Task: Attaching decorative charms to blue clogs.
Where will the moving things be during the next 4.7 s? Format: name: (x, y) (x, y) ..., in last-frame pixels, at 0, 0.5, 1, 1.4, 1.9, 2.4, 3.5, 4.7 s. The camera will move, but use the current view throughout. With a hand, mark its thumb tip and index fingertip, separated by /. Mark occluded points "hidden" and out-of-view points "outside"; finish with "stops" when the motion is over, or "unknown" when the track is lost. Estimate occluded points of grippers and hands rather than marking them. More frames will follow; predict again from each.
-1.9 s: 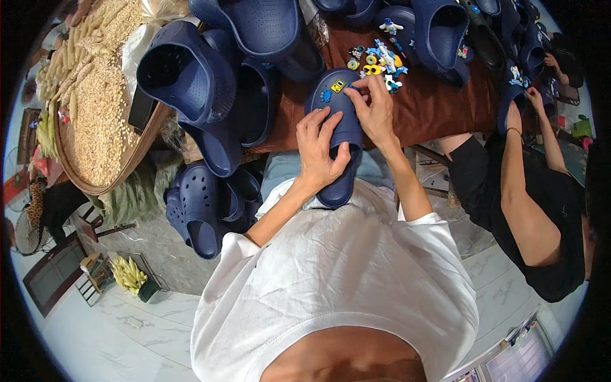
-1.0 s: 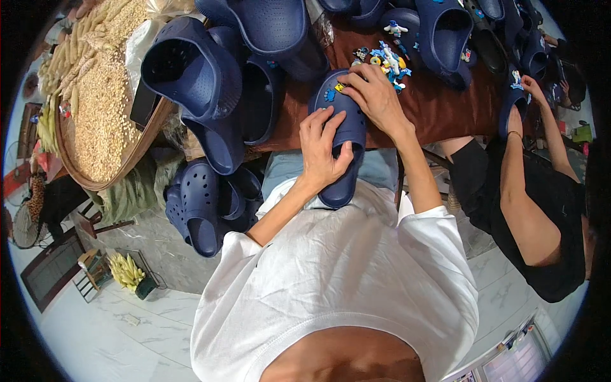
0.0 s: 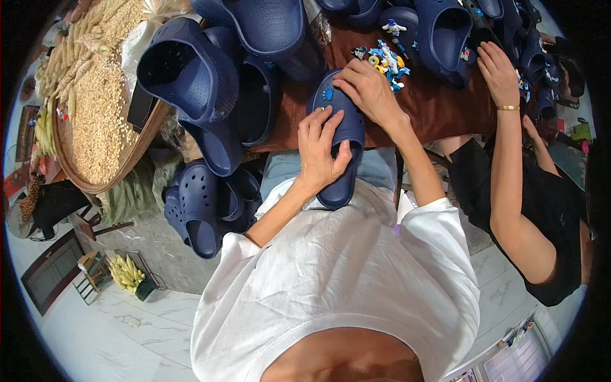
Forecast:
right hand: (338, 87)/(338, 76) (336, 85)/(336, 74) (355, 66)/(351, 66) (374, 62)/(372, 57) (332, 94)/(328, 83) (344, 94)/(343, 87) (359, 124)/(347, 123) (363, 125)/(348, 125)

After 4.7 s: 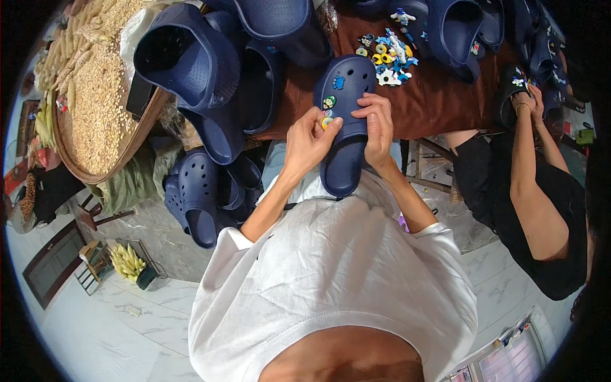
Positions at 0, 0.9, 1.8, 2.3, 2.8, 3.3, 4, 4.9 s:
round yellow charm: (327, 122) (355, 98) hidden hidden hidden hidden hidden hidden
small red, white and blue charm: (328, 113) hidden hidden (331, 111) (333, 109) (341, 108) hidden hidden
left hand: (342, 123)/(324, 132) (345, 119)/(334, 111) (331, 109)/(319, 112) (320, 110)/(316, 116) (333, 110)/(322, 114) (340, 116)/(335, 106) (339, 98)/(319, 98) (321, 90)/(319, 99)
right hand: (371, 114)/(355, 114) (355, 103)/(358, 100) (349, 118)/(345, 114) (355, 117)/(349, 115) (352, 115)/(349, 112) (350, 113)/(350, 102) (361, 97)/(358, 91) (360, 98)/(356, 92)

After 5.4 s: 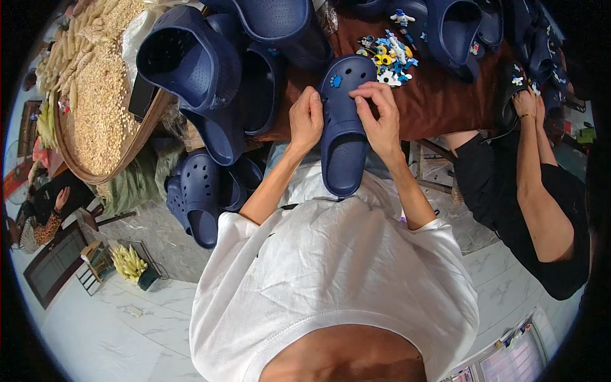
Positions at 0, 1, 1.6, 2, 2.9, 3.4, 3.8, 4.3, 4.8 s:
navy blue clog: (345, 126) (349, 125) (350, 127) (350, 126) (350, 126) (349, 126) (348, 124) (350, 123) (360, 108)
left hand: (316, 93)/(316, 103) (334, 104)/(334, 104) (352, 132)/(350, 108) (345, 129)/(349, 107) (343, 129)/(349, 109) (345, 132)/(349, 110) (342, 129)/(347, 110) (337, 127)/(343, 111) (340, 102)/(341, 86)

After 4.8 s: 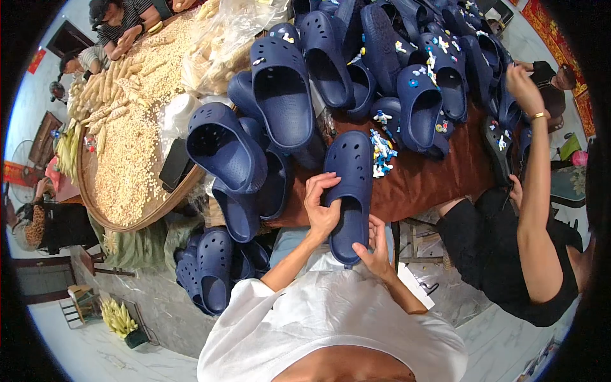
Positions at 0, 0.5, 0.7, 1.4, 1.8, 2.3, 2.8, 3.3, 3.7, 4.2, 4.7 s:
navy blue clog: (348, 196) (369, 97) (335, 48) (306, 36) stops
navy blue clog: (359, 90) (359, 90) (359, 90) (359, 90) (361, 79) (366, 71) (358, 142) (341, 215) (336, 216) (339, 209) (339, 209)
left hand: (337, 194)/(337, 181) (327, 193)/(329, 183) (329, 195)/(331, 185) (330, 196)/(331, 185) (330, 195)/(331, 184) (330, 193)/(331, 183) (324, 183)/(325, 177) (329, 221)/(321, 194) (321, 221)/(314, 204) (325, 219)/(320, 201) (325, 220)/(320, 202)
right hand: (354, 244)/(367, 214) (385, 146)/(391, 123) (362, 82)/(369, 66) (349, 114)/(354, 98) (353, 117)/(353, 106) (366, 93)/(369, 87) (357, 200)/(363, 189) (338, 262)/(338, 257) (361, 164)/(364, 155) (336, 138)/(349, 125) (345, 141)/(353, 130)

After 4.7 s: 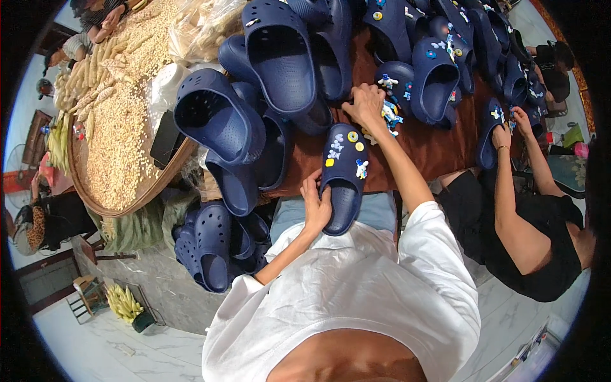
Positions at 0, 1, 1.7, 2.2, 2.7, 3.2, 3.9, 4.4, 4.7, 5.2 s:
white and blue figure charm: (361, 169) (361, 169) (361, 169) (361, 169) (364, 167) (367, 172) (363, 177) (369, 172) (376, 171) (389, 107)
left hand: (327, 188)/(321, 170) (328, 185)/(322, 162) (326, 177)/(338, 150) (327, 180)/(339, 152) (327, 179)/(339, 153) (327, 179)/(339, 154) (329, 182)/(342, 156) (330, 184)/(343, 157) (328, 182)/(340, 154) (326, 182)/(328, 150)
right hand: (346, 105)/(354, 95) (352, 140)/(354, 125) (352, 142)/(355, 137) (370, 142)/(372, 133) (355, 170)/(366, 163) (357, 163)/(368, 168) (361, 168)/(372, 167) (367, 172)/(371, 166) (378, 166)/(379, 162) (384, 129)/(389, 114)

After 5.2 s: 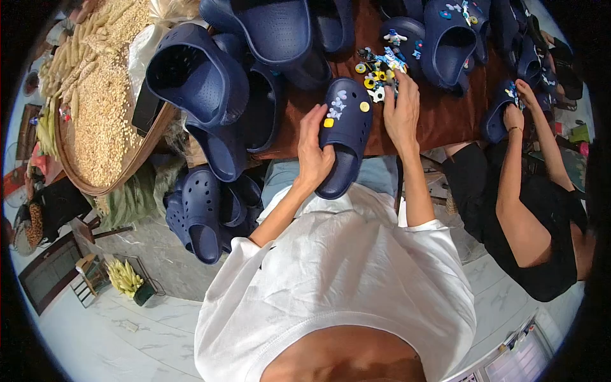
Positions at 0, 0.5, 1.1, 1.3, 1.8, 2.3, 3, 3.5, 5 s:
navy blue clog: (344, 138) (339, 148) (336, 143) (335, 143) (330, 148) (325, 151) (324, 145) stops
left hand: (322, 143)/(326, 108) (319, 141)/(331, 111) (316, 134)/(334, 110) (316, 133)/(334, 110) (316, 136)/(313, 121) (328, 128)/(335, 134) (325, 120)/(338, 124) (330, 125)/(338, 121) (331, 123)/(345, 116)
right hand: (389, 88)/(395, 73) (351, 101)/(346, 88) (357, 114)/(359, 106) (356, 114)/(360, 104) (336, 125)/(333, 117) (335, 125)/(338, 120) (353, 103)/(356, 100) (352, 114)/(351, 95) (349, 122)/(351, 102)

